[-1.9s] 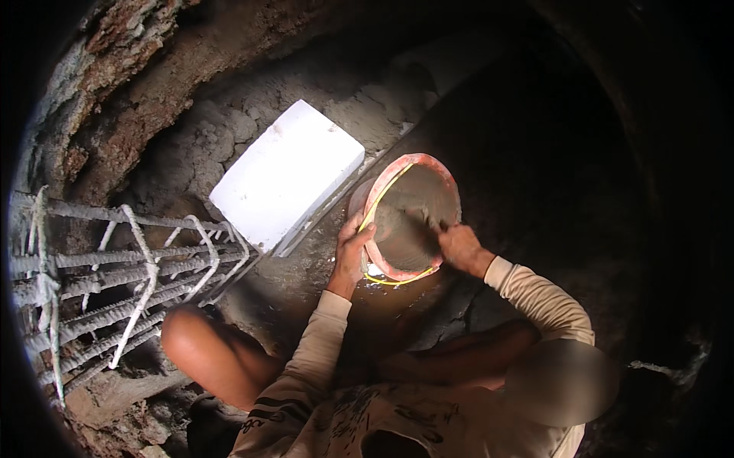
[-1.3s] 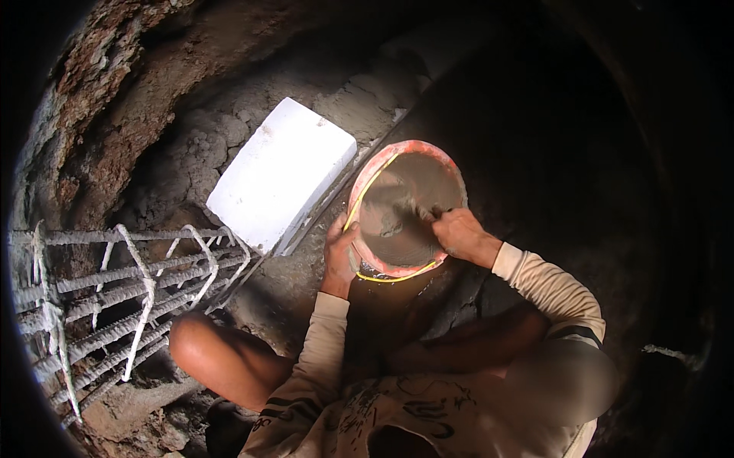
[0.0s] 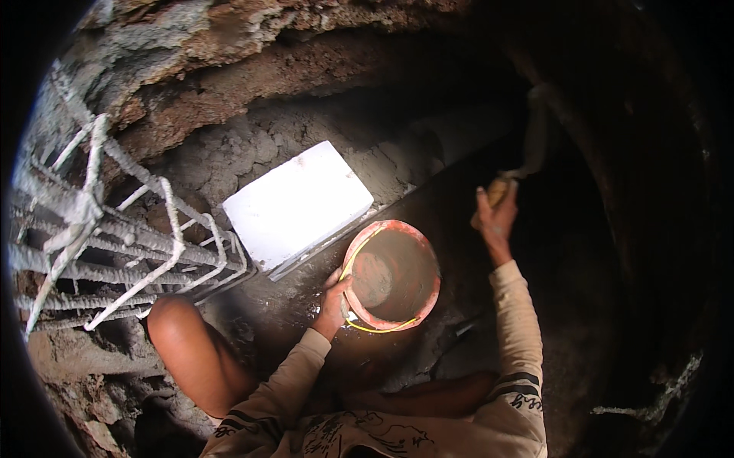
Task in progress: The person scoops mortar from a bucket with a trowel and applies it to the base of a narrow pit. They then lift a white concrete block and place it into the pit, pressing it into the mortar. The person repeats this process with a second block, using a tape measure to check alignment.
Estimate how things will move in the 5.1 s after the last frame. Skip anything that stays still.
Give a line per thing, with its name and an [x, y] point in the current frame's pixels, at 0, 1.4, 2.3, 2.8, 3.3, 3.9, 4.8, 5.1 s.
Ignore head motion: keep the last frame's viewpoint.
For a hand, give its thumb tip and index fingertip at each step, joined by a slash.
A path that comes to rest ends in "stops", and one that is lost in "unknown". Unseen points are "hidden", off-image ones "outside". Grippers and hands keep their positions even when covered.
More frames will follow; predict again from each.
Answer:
orange bucket with yellow handle: [390, 276] [412, 269] hidden hidden hidden hidden hidden hidden
trowel with wooden handle: [522, 169] [529, 300] outside outside outside hidden hidden hidden
left hand: [350, 278]/[355, 265] [379, 264]/[373, 254] unknown
right hand: [482, 189]/[500, 176] [514, 332]/[519, 312] outside outside outside unknown

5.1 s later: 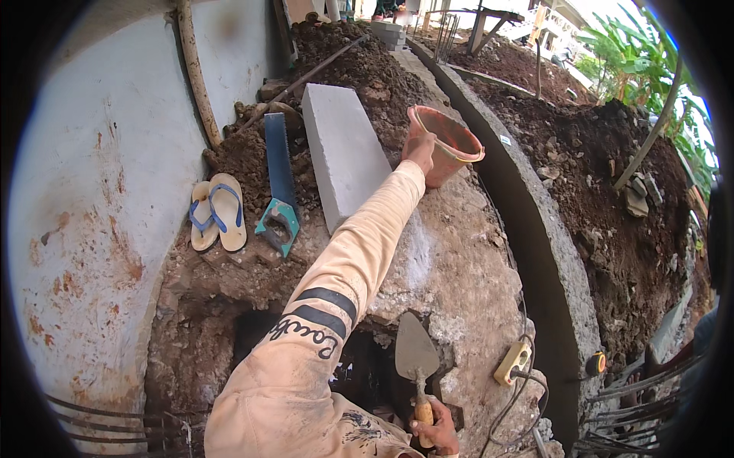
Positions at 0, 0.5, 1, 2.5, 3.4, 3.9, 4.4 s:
trowel with wooden handle: [419, 369] [469, 316] [472, 283] [475, 284] [475, 279] [471, 279] [479, 279]
left hand: [435, 132]/[425, 129] [332, 191]/[338, 194] [215, 345]/[220, 346] [278, 422]/[277, 424] [268, 420]/[271, 420] [277, 429]/[280, 430] [280, 425]/[284, 426]
right hand: [411, 420]/[418, 400] [443, 347]/[464, 334] [460, 304]/[478, 297] [469, 303]/[481, 303] [473, 295]/[483, 292] [467, 296]/[479, 295] [472, 299]/[484, 301]

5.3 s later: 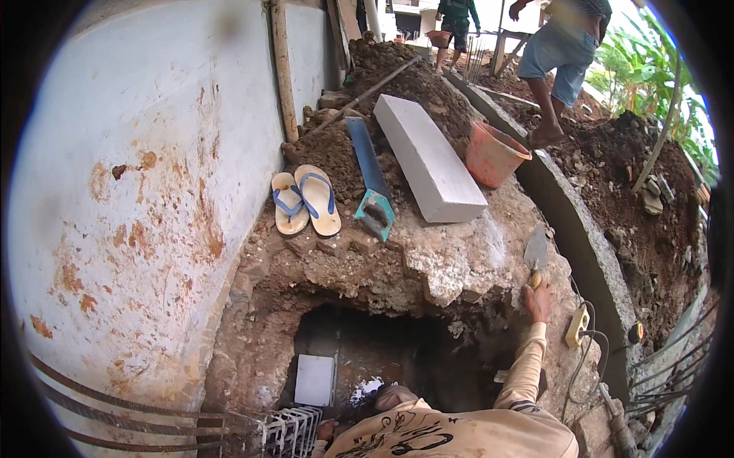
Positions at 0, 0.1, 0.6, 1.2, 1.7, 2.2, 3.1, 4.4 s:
trowel with wooden handle: [536, 261] [535, 256] [534, 256] [519, 214] [317, 151] [320, 170] stops
orange bucket of mortar: [438, 39] [438, 39] [438, 39] [438, 39] [438, 39] [438, 39] [438, 39] [472, 299]
left hand: [338, 419]/[337, 422] [338, 417]/[336, 420] [337, 413]/[336, 417] [333, 418]/[336, 422] [330, 434]/[330, 434] [326, 385]/[326, 382] [419, 178]/[405, 166] [441, 342]/[467, 332]
right hand: [525, 286]/[541, 279] [524, 282]/[540, 276] [527, 282]/[541, 278] [508, 251]/[521, 241] [325, 177]/[335, 163] [364, 191]/[359, 176] outside/[508, 10] unknown

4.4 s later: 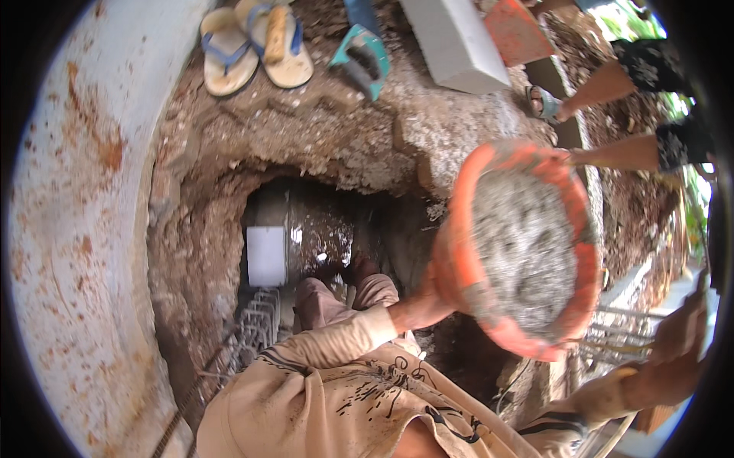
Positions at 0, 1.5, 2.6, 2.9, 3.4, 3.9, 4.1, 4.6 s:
orange bucket of mortar: [518, 246] [331, 254] stops
long white concrete block: [453, 37] [453, 37] [456, 11] [498, 20] [652, 225] [554, 319] [508, 326] [409, 289]
left hand: [448, 269]/[477, 258] [334, 270]/[333, 254] outside [472, 18]/outside [538, 275]/[551, 159] [476, 345]/[527, 287] [427, 315]/[469, 282] [310, 310]/[310, 290]

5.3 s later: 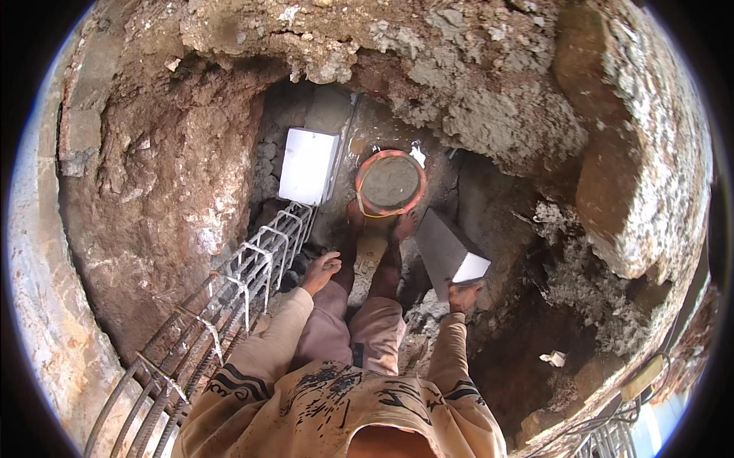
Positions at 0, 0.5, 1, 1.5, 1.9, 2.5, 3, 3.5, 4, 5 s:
trowel with wooden handle: hidden hidden hidden hidden hidden hidden [345, 185] [424, 169] [415, 196] [416, 203]
left hand: [339, 267]/[339, 254] [364, 272]/[365, 261] [373, 251]/[372, 243] [365, 234]/[388, 224] [297, 205]/[316, 190] [329, 242]/[339, 235] [343, 229]/[348, 229] [368, 208]/[352, 198] [366, 198]/[364, 193] [361, 189]/[355, 179]
right hand: [449, 281]/[483, 277] [466, 293]/[497, 290] [464, 245]/[488, 227] [378, 264]/[376, 241] [306, 174]/[307, 120] unknown

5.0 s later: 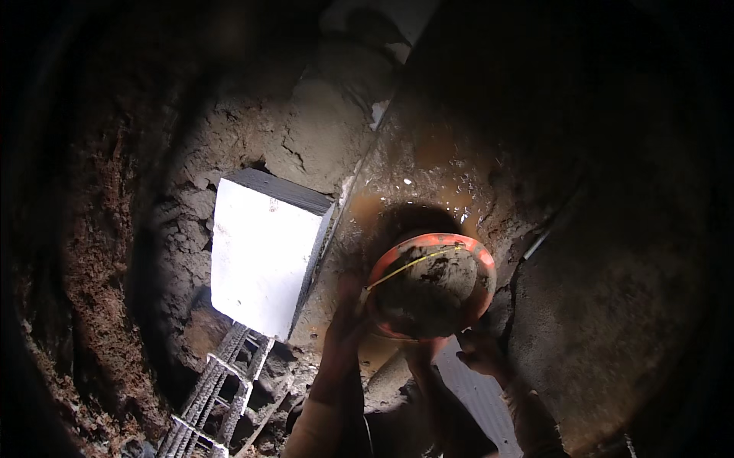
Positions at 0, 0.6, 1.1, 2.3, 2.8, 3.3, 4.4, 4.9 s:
trowel with wooden handle: [456, 326] [462, 181] [439, 32] [490, 291] [442, 313] [506, 136] hidden [476, 308]
left hand: [368, 322]/[356, 291] [414, 385]/[415, 362] [403, 373]/[402, 353] [363, 315]/[341, 289] [364, 302]/[357, 283] [376, 351]/[365, 319] [389, 386]/[384, 361] [361, 319]/[343, 298]
right hand: [461, 353]/[458, 339] [449, 89]/[458, 68] [463, 55]/[463, 39] [511, 332]/[512, 311] [454, 348]/[457, 334] [482, 128]/[482, 127] [393, 96]/[399, 70] [486, 348]/[492, 332]

